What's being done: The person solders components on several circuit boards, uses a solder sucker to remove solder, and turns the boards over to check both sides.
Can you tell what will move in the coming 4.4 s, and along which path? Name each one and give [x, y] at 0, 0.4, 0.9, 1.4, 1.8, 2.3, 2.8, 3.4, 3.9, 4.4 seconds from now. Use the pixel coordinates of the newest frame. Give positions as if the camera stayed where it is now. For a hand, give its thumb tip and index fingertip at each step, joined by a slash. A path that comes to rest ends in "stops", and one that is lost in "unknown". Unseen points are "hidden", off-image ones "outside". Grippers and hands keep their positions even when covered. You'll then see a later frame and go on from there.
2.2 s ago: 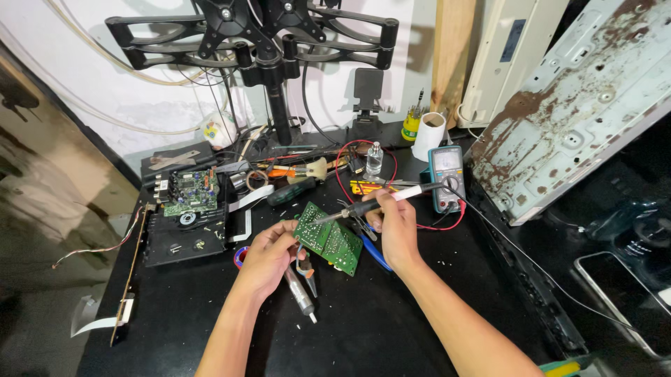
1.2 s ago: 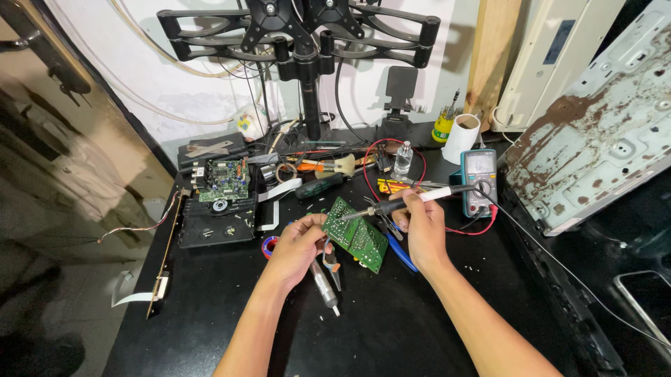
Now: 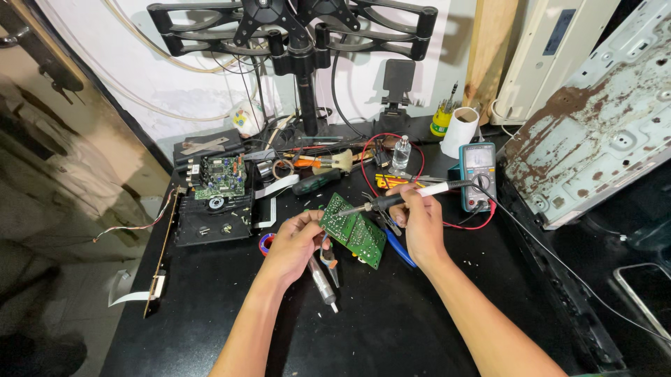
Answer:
left hand: [325, 222]/[331, 223] [324, 226]/[331, 221] [326, 224]/[332, 225] [327, 224]/[332, 223] [327, 223]/[333, 223] [326, 225]/[332, 224] [324, 226]/[329, 223] [327, 224]/[332, 223] [327, 221]/[336, 210] [325, 221]/[333, 206]

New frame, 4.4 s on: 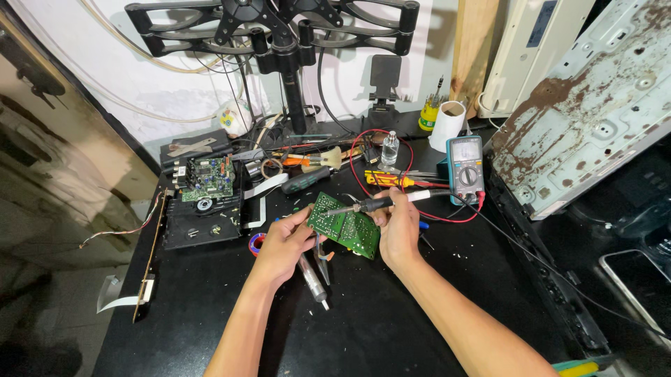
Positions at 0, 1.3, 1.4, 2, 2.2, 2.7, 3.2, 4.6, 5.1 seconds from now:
green circuit board: [344, 225] [343, 225] [343, 225] [345, 226] [345, 223] [341, 217] [340, 213] [343, 205] [370, 161]
soldering iron with white handle: [388, 201] [385, 203] [385, 203] [388, 203] [390, 202] [385, 201] [363, 208] [373, 213] [406, 161]
left hand: [315, 220]/[323, 205] [311, 219]/[321, 204] [312, 220]/[321, 205] [309, 216]/[321, 205] [310, 216]/[318, 202] [301, 215]/[305, 202] [301, 212]/[303, 202] [334, 251]/[333, 238] [320, 177]/[346, 167]
right hand: [395, 189]/[379, 199] [382, 190]/[378, 199] [382, 190]/[380, 199] [387, 192]/[384, 198] [389, 191]/[385, 198] [377, 193]/[369, 185] [330, 233]/[349, 190] [334, 229]/[364, 200] [347, 186]/[398, 140]

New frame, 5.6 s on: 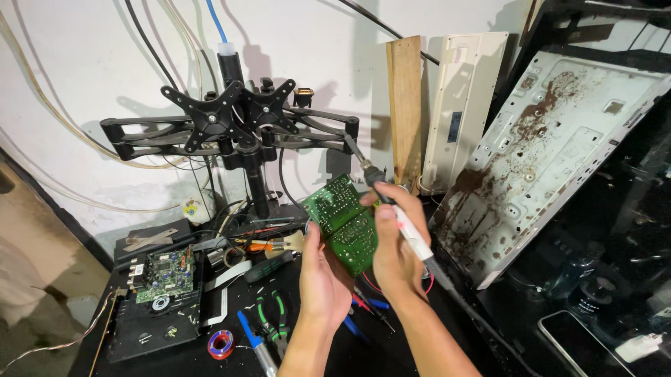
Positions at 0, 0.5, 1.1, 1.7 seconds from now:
soldering iron with white handle: [390, 204] [446, 180] [436, 206] [435, 207]
right hand: [376, 209]/[379, 185] [449, 185]/[440, 171] [453, 207]/[439, 198] [453, 207]/[436, 198]

